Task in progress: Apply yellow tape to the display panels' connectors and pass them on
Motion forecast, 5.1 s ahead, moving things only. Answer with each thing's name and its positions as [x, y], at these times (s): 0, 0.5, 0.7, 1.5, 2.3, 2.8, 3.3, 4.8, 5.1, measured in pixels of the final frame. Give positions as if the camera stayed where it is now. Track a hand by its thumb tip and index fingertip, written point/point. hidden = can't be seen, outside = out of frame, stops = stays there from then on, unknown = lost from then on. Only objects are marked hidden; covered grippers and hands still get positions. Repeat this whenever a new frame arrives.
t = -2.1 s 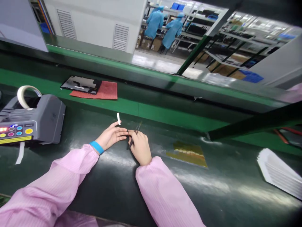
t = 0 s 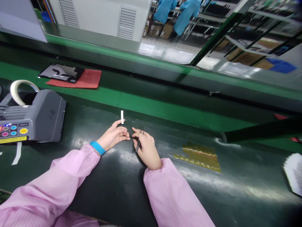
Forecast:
black tweezers: [139, 143] [152, 139] [150, 142] [142, 148] [142, 149] [142, 149] [144, 143] [140, 144] [140, 144]
white tape strip: [122, 117] [122, 117] [122, 116] [124, 118] [123, 121] [124, 123] stops
left hand: [127, 129]/[125, 121] [128, 129]/[125, 121] [127, 129]/[125, 121] [130, 133]/[126, 122] [130, 133]/[125, 125] [131, 133]/[125, 128] [128, 129]/[125, 127] stops
right hand: [134, 140]/[132, 139] [142, 134]/[149, 136] [140, 136]/[148, 139] [130, 144]/[133, 149] [132, 144]/[133, 149] [132, 144]/[132, 147] [137, 138]/[133, 139] [134, 140]/[130, 138] [134, 140]/[130, 138]

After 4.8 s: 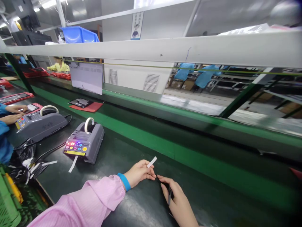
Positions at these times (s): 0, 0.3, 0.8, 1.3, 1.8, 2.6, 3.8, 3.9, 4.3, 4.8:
black tweezers: [169, 192] [169, 193] [169, 191] hidden hidden [164, 165] outside outside outside outside
white tape strip: [152, 162] [152, 162] [153, 160] [154, 160] [153, 159] [135, 144] [128, 137] [132, 147] [139, 154] [133, 220]
display panel with flex cable: outside outside outside outside outside [169, 154] [146, 188] [145, 188] [149, 184] [149, 181]
red bubble wrap sheet: [297, 174] [297, 174] [297, 174] [297, 174] outside [166, 150] [156, 192] [154, 189] [158, 186] [158, 186]
small yellow tape piece: hidden hidden hidden hidden hidden hidden [157, 208] [157, 211] [152, 211] [145, 221]
left hand: [152, 165]/[154, 166] [152, 165]/[155, 166] [155, 167]/[153, 165] [156, 168]/[154, 165] [154, 165]/[153, 165] [149, 159]/[136, 146] [136, 155]/[128, 137] [135, 163]/[131, 142] [144, 179]/[141, 150] [130, 211]/[139, 186]
right hand: [162, 184]/[158, 181] [162, 184]/[158, 181] [164, 183]/[159, 179] [213, 174]/[214, 171] [264, 185]/[277, 186] [159, 169]/[156, 174] [187, 220]/[181, 224] [181, 221]/outside [175, 223]/outside outside

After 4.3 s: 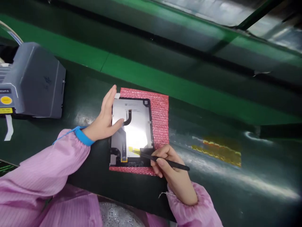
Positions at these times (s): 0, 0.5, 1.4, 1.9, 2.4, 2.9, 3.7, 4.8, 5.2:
black tweezers: [165, 162] [156, 169] [154, 171] [155, 172] [153, 173] [157, 177] [152, 179] [153, 181] [175, 187]
white tape strip: [117, 96] [112, 175] [111, 175] [111, 176] [124, 179] [121, 168] [119, 170] [133, 182] [131, 171]
small yellow tape piece: [134, 150] [127, 159] stops
left hand: [126, 124]/[119, 90] [111, 157]/[116, 144] [115, 162]/[111, 140] [113, 162]/[115, 142] [114, 163]/[122, 146] [111, 160]/[115, 141] [110, 160]/[114, 141] [113, 166]/[130, 155] [108, 189]/[132, 167]
right hand: [157, 157]/[160, 160] [144, 165]/[150, 169] [142, 168]/[146, 172] [142, 168]/[147, 172] [139, 170]/[142, 172] [145, 172]/[149, 175] [139, 174]/[143, 176] [140, 174]/[144, 174] [151, 200]/[158, 192]

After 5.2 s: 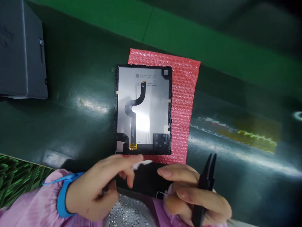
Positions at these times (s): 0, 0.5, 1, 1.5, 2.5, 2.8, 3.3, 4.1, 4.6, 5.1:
black tweezers: [205, 186] [203, 150] [148, 113] [151, 103] [196, 156] [204, 155] [262, 161] [297, 159] [298, 155] outside
white tape strip: [143, 164] [166, 149] [124, 117] [125, 112] [126, 111] [126, 111] [133, 102] outside stops
display panel with flex cable: [143, 110] [143, 110] [143, 110] [143, 110] [143, 110] [142, 113] [149, 106] outside stops
red bubble wrap sheet: [159, 107] [159, 107] [159, 107] [159, 107] [159, 107] [156, 114] [167, 109] outside stops
small yellow tape piece: hidden hidden hidden hidden hidden hidden hidden hidden [257, 127] [270, 128]
left hand: [113, 182]/[145, 162] [117, 188]/[151, 184] [107, 129]/[124, 125] [110, 123]/[126, 119] [113, 148]/[135, 148] [108, 141]/[133, 144] [141, 149]/[160, 131] [196, 123]/[214, 111] [202, 141]/[218, 133] [209, 143]/[226, 135]
right hand: [168, 198]/[177, 189] [158, 152]/[185, 160] [125, 115]/[143, 119] [127, 106]/[143, 110] [169, 149]/[179, 160] [176, 149]/[186, 157] [236, 150]/[234, 146] outside/[290, 148] [288, 139]/[270, 142] outside/[297, 147]

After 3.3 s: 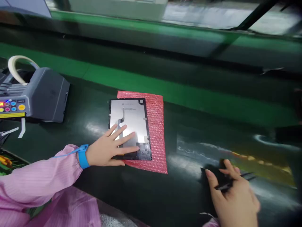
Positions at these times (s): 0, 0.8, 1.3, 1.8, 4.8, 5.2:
black tweezers: [232, 183] [244, 176] [256, 176] [283, 177] [244, 222] hidden
white tape strip: [117, 125] [130, 64] stops
display panel with flex cable: [129, 129] [129, 60] stops
red bubble wrap sheet: [141, 131] [135, 59] stops
display panel with flex cable: hidden outside outside outside hidden [124, 138]
red bubble wrap sheet: hidden outside outside outside hidden [128, 149]
small yellow tape piece: hidden hidden [219, 149] [228, 150] hidden hidden
left hand: [124, 163]/[138, 147] [165, 143]/[178, 134] [174, 159]/[187, 153] [182, 162]/[196, 156] unknown
right hand: [206, 170]/[212, 169] [273, 191]/[238, 167] [241, 160]/[234, 164] [269, 163]/[257, 169] [218, 206]/[217, 222] unknown

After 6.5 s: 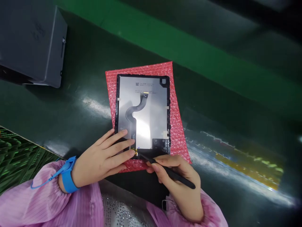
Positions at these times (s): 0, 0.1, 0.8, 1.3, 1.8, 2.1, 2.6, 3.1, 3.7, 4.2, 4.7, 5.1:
black tweezers: [168, 171] [168, 172] [167, 171] [167, 170] [167, 170] [177, 171] [197, 177] [199, 180] [184, 184] [150, 114] [147, 109] [152, 90]
white tape strip: outside outside outside outside outside outside outside outside [139, 178] [131, 131] [128, 116] [127, 117]
left hand: [124, 162]/[136, 153] [124, 162]/[133, 154] [125, 161]/[133, 154] [125, 161]/[133, 152] [124, 159]/[133, 153] [125, 159]/[138, 153] outside/[33, 87] outside/[4, 90] [135, 204]/[154, 184] [121, 156]/[130, 154] [116, 137]/[123, 134] [117, 139]/[122, 135]
right hand: [152, 164]/[158, 167] [152, 165]/[159, 167] [151, 165]/[157, 167] [151, 164]/[157, 166] [151, 163]/[156, 165] [164, 163]/[172, 166] [184, 167]/[190, 170] [186, 169]/[192, 171] [146, 172]/[174, 189] [128, 119]/[146, 120] [126, 114]/[144, 114] [132, 96]/[149, 93]

